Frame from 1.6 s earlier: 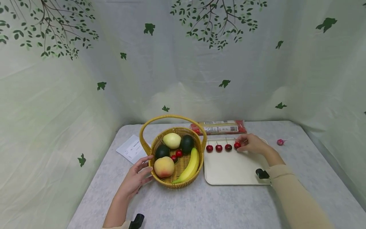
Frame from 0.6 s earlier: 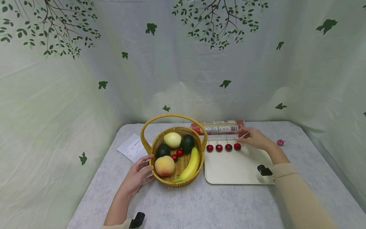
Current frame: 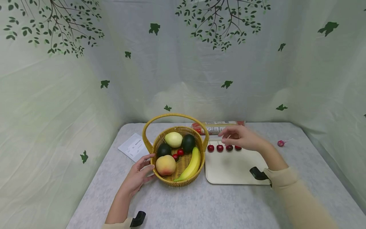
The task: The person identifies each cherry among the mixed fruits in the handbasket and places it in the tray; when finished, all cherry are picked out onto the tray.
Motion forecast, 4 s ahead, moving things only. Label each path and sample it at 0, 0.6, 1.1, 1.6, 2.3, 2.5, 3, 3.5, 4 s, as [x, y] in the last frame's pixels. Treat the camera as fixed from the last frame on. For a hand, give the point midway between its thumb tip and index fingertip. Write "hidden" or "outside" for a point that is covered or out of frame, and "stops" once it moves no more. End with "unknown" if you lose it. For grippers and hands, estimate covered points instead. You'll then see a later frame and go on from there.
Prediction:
right hand: [215, 140] [187, 152] [173, 150] [168, 149] [168, 154] [169, 156] [169, 157] [170, 159] [173, 156]

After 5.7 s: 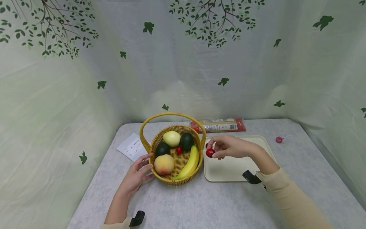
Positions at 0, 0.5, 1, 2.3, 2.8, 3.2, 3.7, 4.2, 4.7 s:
red cherry: [210, 153] [231, 145] [245, 142] stops
right hand: [206, 154] [225, 146] [239, 143] [233, 136] [207, 144] [185, 152] [172, 149] [169, 150] [169, 154]

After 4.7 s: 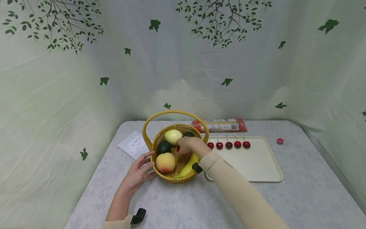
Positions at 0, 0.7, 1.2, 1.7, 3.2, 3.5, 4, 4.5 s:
red cherry: [178, 149] [181, 157] [181, 158] hidden [189, 155] [198, 153] [225, 147] [247, 141]
right hand: [171, 153] [177, 158] [176, 158] [175, 160] [183, 158] [191, 157] [217, 150] [238, 144]

